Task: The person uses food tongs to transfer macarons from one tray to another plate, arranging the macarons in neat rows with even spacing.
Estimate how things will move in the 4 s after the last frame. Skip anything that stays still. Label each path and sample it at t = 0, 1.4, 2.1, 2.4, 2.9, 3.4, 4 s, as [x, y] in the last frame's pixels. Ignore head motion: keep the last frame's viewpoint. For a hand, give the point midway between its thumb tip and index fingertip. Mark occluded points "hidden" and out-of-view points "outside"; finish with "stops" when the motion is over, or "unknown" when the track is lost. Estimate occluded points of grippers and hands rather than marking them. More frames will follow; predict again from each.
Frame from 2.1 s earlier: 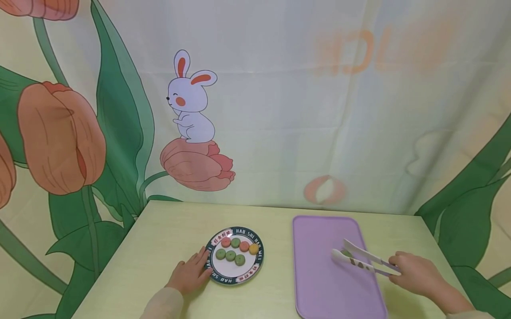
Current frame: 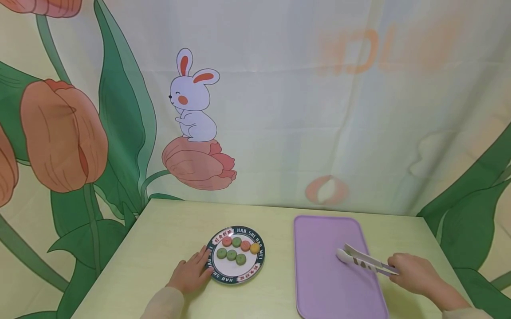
white food tongs: [370, 262] [358, 258] [349, 257] [343, 256] [336, 253] [329, 252] [318, 251]
green macaron: [347, 253] [334, 249] [325, 249] [320, 247] [312, 243] [305, 243] [293, 241]
right hand: [372, 264] [360, 260] [352, 259] [348, 257] [342, 254] [335, 253] [325, 251]

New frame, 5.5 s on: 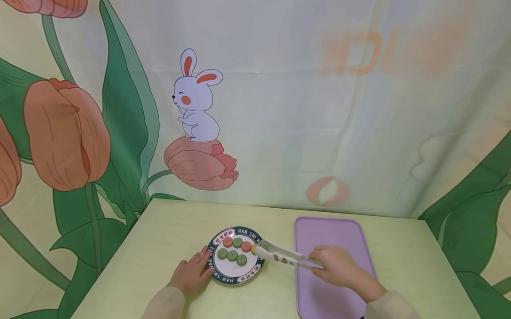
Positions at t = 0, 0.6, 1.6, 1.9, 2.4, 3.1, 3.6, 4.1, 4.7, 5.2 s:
white food tongs: [291, 256] [283, 260] [279, 264] [276, 265] [275, 265] [281, 262] [287, 258] [297, 257] [308, 255] [317, 256]
right hand: [301, 254] [294, 257] [289, 258] [289, 258] [287, 257] [290, 256] [298, 256] [305, 257] [313, 257] [320, 258]

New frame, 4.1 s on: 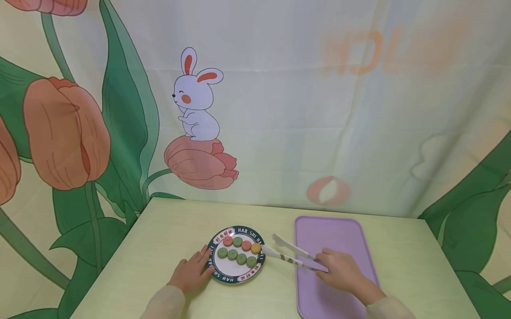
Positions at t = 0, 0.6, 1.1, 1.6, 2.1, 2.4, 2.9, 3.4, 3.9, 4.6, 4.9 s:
white food tongs: [297, 256] [308, 255] [317, 255] [328, 254] [334, 254] [342, 254] [350, 253] [357, 254] [367, 255] [381, 256] [384, 256]
right hand: [306, 256] [313, 256] [321, 257] [328, 257] [335, 260] [341, 261] [348, 263] [356, 265] [364, 268] [372, 268] [376, 268]

